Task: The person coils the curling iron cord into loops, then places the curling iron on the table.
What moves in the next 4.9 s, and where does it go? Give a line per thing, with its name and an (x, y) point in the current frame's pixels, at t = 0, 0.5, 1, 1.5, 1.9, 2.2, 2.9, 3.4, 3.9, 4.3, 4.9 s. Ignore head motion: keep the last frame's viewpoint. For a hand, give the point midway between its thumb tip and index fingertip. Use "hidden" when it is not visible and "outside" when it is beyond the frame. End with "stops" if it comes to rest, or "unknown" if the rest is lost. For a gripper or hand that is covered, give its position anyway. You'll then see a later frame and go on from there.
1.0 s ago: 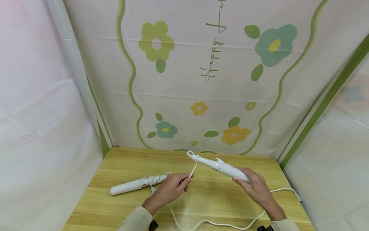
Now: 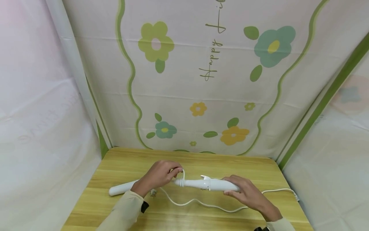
white curling iron with cord: (209, 184) (208, 188) (210, 179) (211, 172) (212, 168) (212, 169) (207, 175) (205, 185) (206, 187) (207, 178) (207, 172)
left hand: (181, 174) (181, 180) (181, 179) (188, 179) (188, 182) (185, 186) (180, 186) (181, 180) (180, 181) (182, 177) (188, 180)
right hand: (223, 189) (223, 191) (226, 185) (225, 179) (225, 177) (226, 176) (220, 181) (219, 189) (222, 191) (223, 184) (221, 179)

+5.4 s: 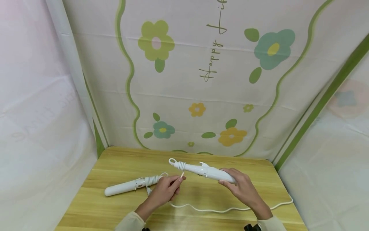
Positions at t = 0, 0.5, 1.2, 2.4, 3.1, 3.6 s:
white curling iron with cord: (206, 171) (204, 168) (200, 170) (200, 175) (205, 173) (216, 175)
left hand: (183, 185) (180, 181) (172, 184) (173, 184) (182, 181) (193, 163)
right hand: (220, 178) (217, 175) (214, 176) (213, 184) (218, 180) (232, 184)

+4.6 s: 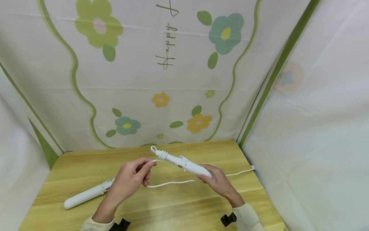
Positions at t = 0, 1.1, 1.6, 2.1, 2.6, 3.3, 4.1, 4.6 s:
white curling iron with cord: (186, 164) (176, 173) (171, 190) (172, 185) (172, 170) (172, 165) (169, 176) (169, 181)
left hand: (155, 169) (143, 182) (144, 177) (142, 183) (148, 185) (149, 182) (144, 176) (144, 176)
right hand: (197, 173) (190, 179) (186, 192) (188, 185) (187, 173) (186, 169) (184, 178) (185, 181)

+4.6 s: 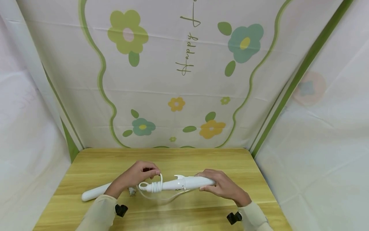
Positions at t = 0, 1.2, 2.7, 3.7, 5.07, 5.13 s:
white curling iron with cord: (182, 184) (186, 164) (180, 182) (183, 167) (184, 174) (184, 174)
left hand: (158, 176) (165, 177) (157, 170) (165, 179) (166, 172) (166, 172)
right hand: (197, 185) (199, 171) (194, 184) (197, 173) (197, 178) (198, 178)

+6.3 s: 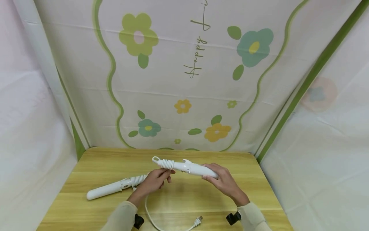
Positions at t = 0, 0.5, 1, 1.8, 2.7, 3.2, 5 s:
white curling iron with cord: (189, 167) (193, 161) (196, 163) (189, 179) (190, 164) (197, 159) (186, 173)
left hand: (172, 174) (176, 177) (175, 174) (167, 168) (174, 177) (176, 175) (169, 179)
right hand: (201, 173) (206, 169) (208, 170) (204, 183) (205, 172) (209, 168) (203, 178)

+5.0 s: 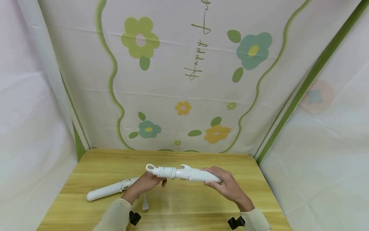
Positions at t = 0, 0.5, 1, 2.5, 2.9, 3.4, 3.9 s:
white curling iron with cord: (187, 174) (191, 163) (192, 170) (185, 172) (185, 171) (188, 170) (182, 186)
left hand: (170, 179) (173, 181) (175, 179) (168, 180) (170, 186) (170, 188) (170, 179)
right hand: (203, 179) (205, 170) (205, 177) (201, 178) (200, 177) (200, 177) (198, 189)

